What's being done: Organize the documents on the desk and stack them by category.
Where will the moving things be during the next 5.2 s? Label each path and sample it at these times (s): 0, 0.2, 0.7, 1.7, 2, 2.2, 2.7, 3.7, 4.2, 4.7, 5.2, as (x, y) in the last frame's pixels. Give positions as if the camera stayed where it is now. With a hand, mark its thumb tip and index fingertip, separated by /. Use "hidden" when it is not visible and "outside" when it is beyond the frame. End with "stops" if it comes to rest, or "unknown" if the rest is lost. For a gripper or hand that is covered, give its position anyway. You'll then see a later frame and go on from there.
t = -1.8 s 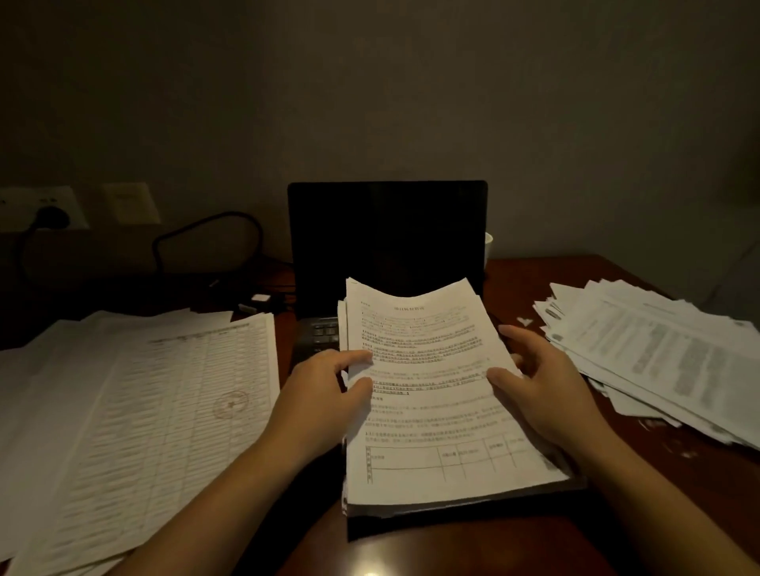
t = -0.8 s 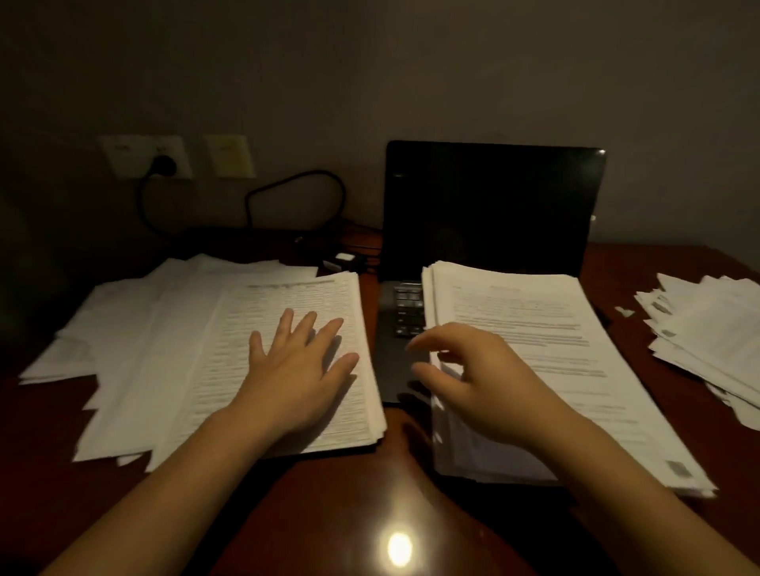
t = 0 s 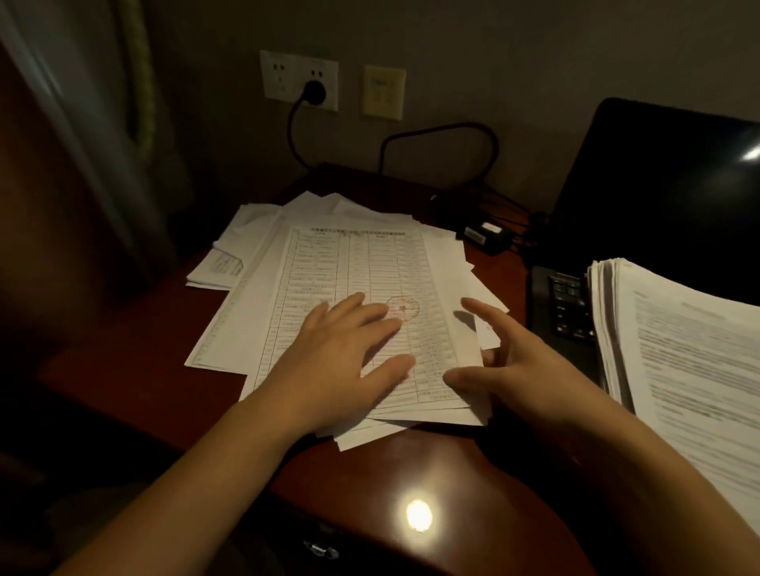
red-stamped table sheaf: (356, 309) (348, 309) (345, 310) (347, 305) (343, 305) (343, 303) (360, 309) (359, 307) (377, 310) (425, 316) (451, 228)
left hand: (417, 357)/(407, 305) (422, 417)/(428, 333) (398, 375)/(416, 331) (372, 345)/(403, 289) (406, 389)/(416, 322) (368, 342)/(400, 285) (385, 363)/(421, 329) (380, 338)/(397, 273) (386, 346)/(367, 246) (396, 297)/(397, 262) (375, 210)/(377, 182)
right hand: (444, 380)/(459, 296) (435, 368)/(467, 286) (435, 375)/(462, 295) (442, 376)/(469, 295) (435, 368)/(465, 295) (449, 371)/(470, 291) (435, 362)/(474, 290) (460, 346)/(484, 279) (500, 298)/(478, 288) (480, 343)/(470, 312) (526, 276)/(523, 255)

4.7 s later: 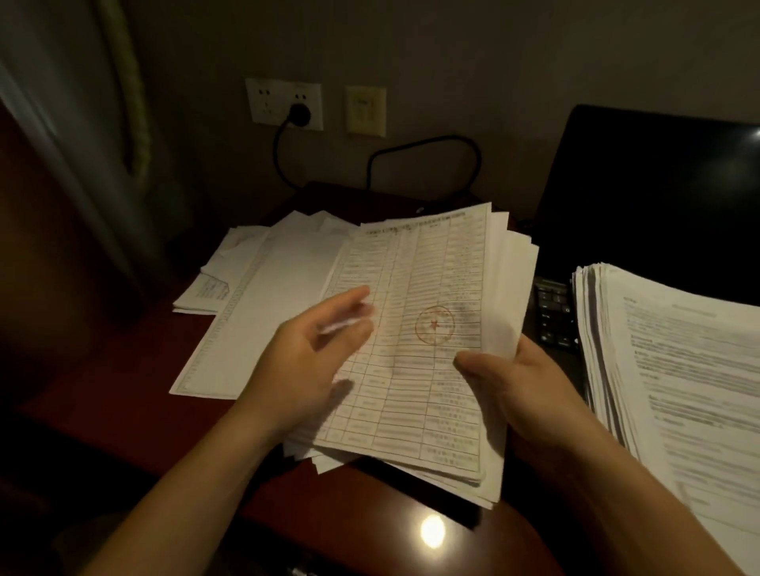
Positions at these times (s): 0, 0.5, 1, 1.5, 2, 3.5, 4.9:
red-stamped table sheaf: (404, 333) (417, 251) (431, 237) (446, 241) (585, 340) (696, 378) (696, 378)
blank white sheet: (273, 303) (273, 303) (273, 303) (273, 303) (273, 303) (273, 303) (396, 306)
left hand: (368, 317)/(370, 281) (343, 232)/(343, 205) (344, 222)/(334, 188) (336, 257)/(305, 175) (533, 309)/(536, 244) (556, 371)/(537, 315) (301, 269)/(306, 271)
right hand: (458, 357)/(447, 327) (493, 290)/(490, 269) (467, 277)/(475, 255) (485, 295)/(492, 262) (709, 356)/(697, 323) (648, 380)/(654, 345) (451, 326)/(472, 278)

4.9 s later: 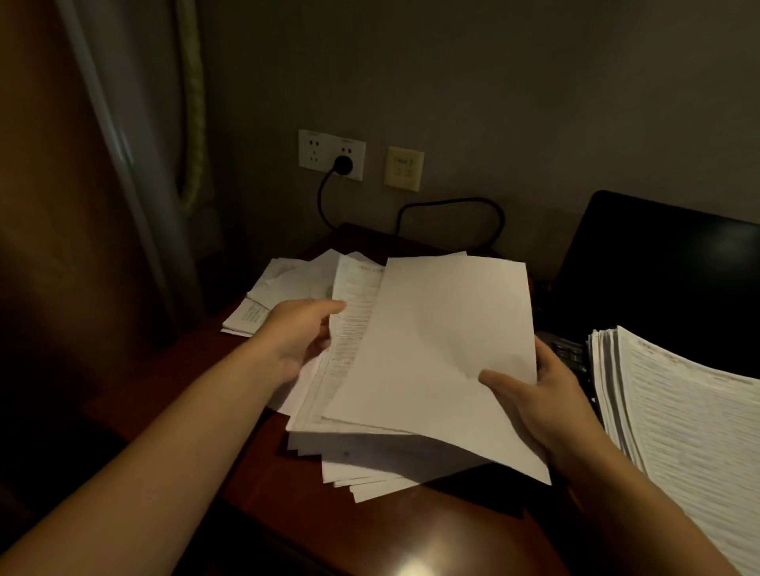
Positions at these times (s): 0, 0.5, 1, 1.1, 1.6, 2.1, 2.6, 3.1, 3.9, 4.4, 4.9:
blank white sheet: (445, 350) (463, 380) (451, 374) (454, 377) hidden hidden hidden hidden hidden hidden hidden
red-stamped table sheaf: (347, 333) (325, 295) (378, 214) (372, 213) (421, 388) (409, 377) (413, 371) (417, 378) (453, 277) (451, 286) (470, 315)
left hand: (347, 306)/(348, 308) (304, 296)/(309, 292) (311, 230)/(335, 238) (345, 236)/(361, 249) (390, 334)/(399, 331) (329, 321)/(307, 321) (344, 319)/(341, 328) (342, 303)/(349, 318) (368, 259)/(359, 237) (398, 302)/(390, 269) (437, 323)/(437, 305)
right hand: (480, 373)/(500, 330) (495, 399)/(499, 363) (488, 387)/(482, 355) (490, 390)/(477, 368) (475, 387)/(480, 375) (476, 356)/(472, 352) (480, 356)/(471, 358) (489, 363)/(481, 360) (496, 310)/(496, 297) (478, 335)/(487, 307) (526, 365)/(523, 341)

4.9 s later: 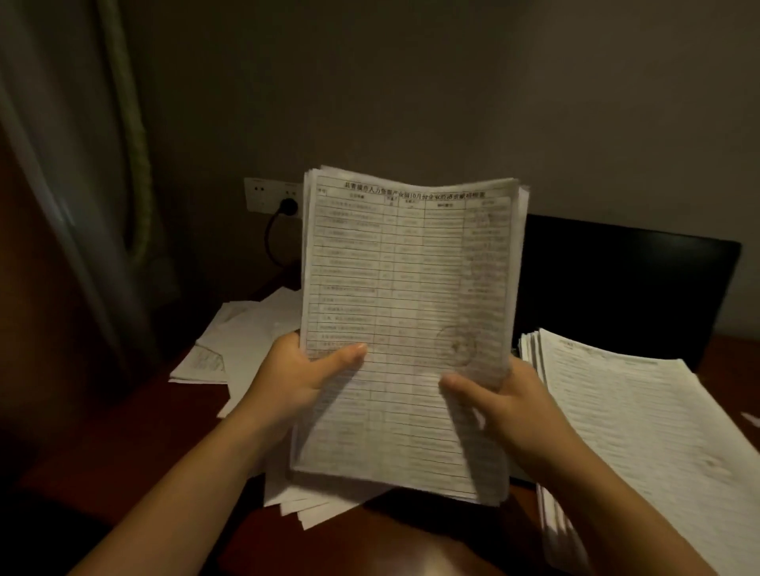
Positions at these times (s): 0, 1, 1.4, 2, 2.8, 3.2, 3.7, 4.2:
red-stamped table sheaf: (407, 335) (615, 460) (621, 432) stops
left hand: (361, 348)/(363, 331) (601, 438)/(587, 427) (554, 432)/(531, 395) (375, 427)/(358, 382) (366, 461)/(360, 395) (327, 422)/(338, 378) (348, 451)/(353, 394) (354, 462)/(357, 393)
right hand: (443, 375)/(439, 354) (738, 498)/(741, 485) (632, 466)/(619, 441) (404, 420)/(415, 394) (375, 438)/(391, 376) (372, 423)/(394, 366) (373, 410)/(399, 364) (385, 396)/(397, 354)

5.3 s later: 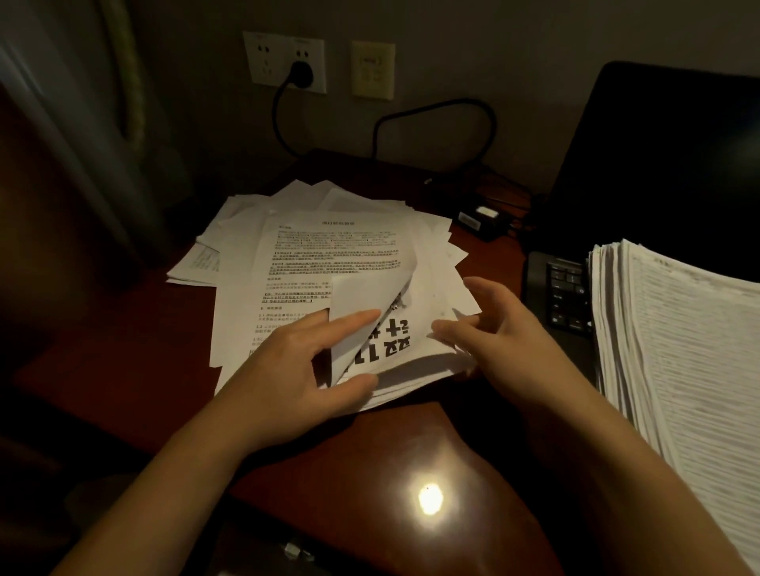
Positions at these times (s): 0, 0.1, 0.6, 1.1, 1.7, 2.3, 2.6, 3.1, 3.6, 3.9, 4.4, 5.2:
printed text document sheaf: (332, 297) (331, 296) (330, 297) (331, 296) (330, 297) (333, 295) (333, 297) (338, 301) (340, 300) (340, 301) (384, 308) (404, 316)
left hand: (383, 381)/(381, 305) (377, 390)/(379, 306) (381, 410)/(383, 310) (382, 412)/(383, 309) (380, 403)/(385, 310) (379, 367)/(376, 301) (354, 335)/(363, 333) (358, 332)/(347, 342) (391, 407)/(387, 306) (380, 370)/(378, 296) (388, 371)/(371, 259) (339, 296)/(330, 254)
right hand: (427, 322)/(458, 272) (434, 312)/(463, 271) (443, 320)/(464, 281) (436, 328)/(464, 279) (422, 344)/(455, 277) (415, 325)/(460, 264) (441, 309)/(461, 271) (446, 291)/(428, 340) (417, 317)/(419, 341) (439, 290)/(403, 329) (445, 279)/(415, 304) (470, 326)/(467, 320)

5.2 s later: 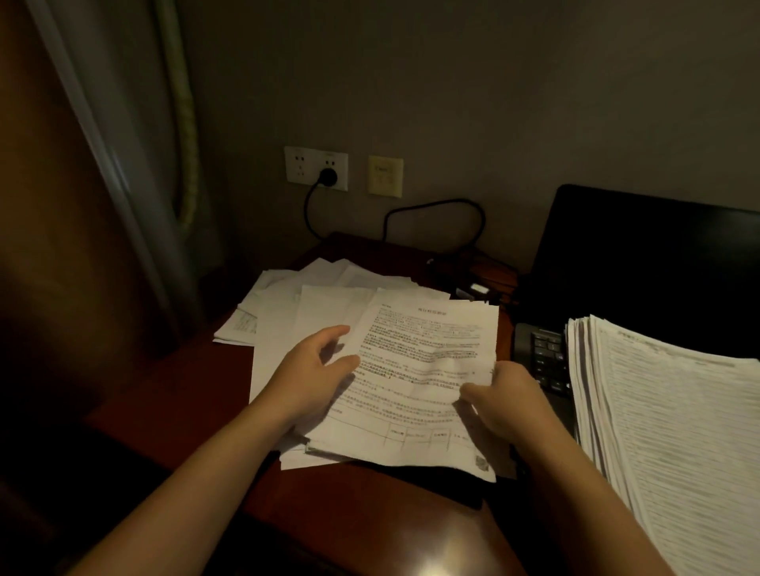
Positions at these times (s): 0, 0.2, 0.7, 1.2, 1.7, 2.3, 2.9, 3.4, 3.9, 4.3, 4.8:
printed text document sheaf: (410, 378) (409, 377) (432, 246) (424, 287) (469, 312) (661, 434) (662, 462) (693, 435) (693, 435) (693, 435) hidden
blank white sheets: (321, 315) (321, 315) (321, 315) (321, 315) (321, 315) (321, 315) (321, 315) (321, 315) (364, 361) (351, 375) (343, 364)
left hand: (357, 356)/(350, 322) (361, 365)/(350, 320) (342, 242)/(339, 229) (343, 271)/(343, 251) (398, 305)/(401, 294) (607, 386)/(613, 337) (647, 424)/(631, 397) (524, 391)/(514, 346) (364, 360)/(356, 326) (350, 337)/(359, 332) (350, 347)/(348, 308)
right hand: (466, 385)/(463, 380) (464, 370)/(464, 366) (502, 280)/(477, 271) (479, 308)/(484, 280) (541, 338)/(536, 323) outside outside (621, 412)/(624, 376) (428, 364)/(427, 342) (390, 313)/(393, 304) (377, 299)/(396, 280)

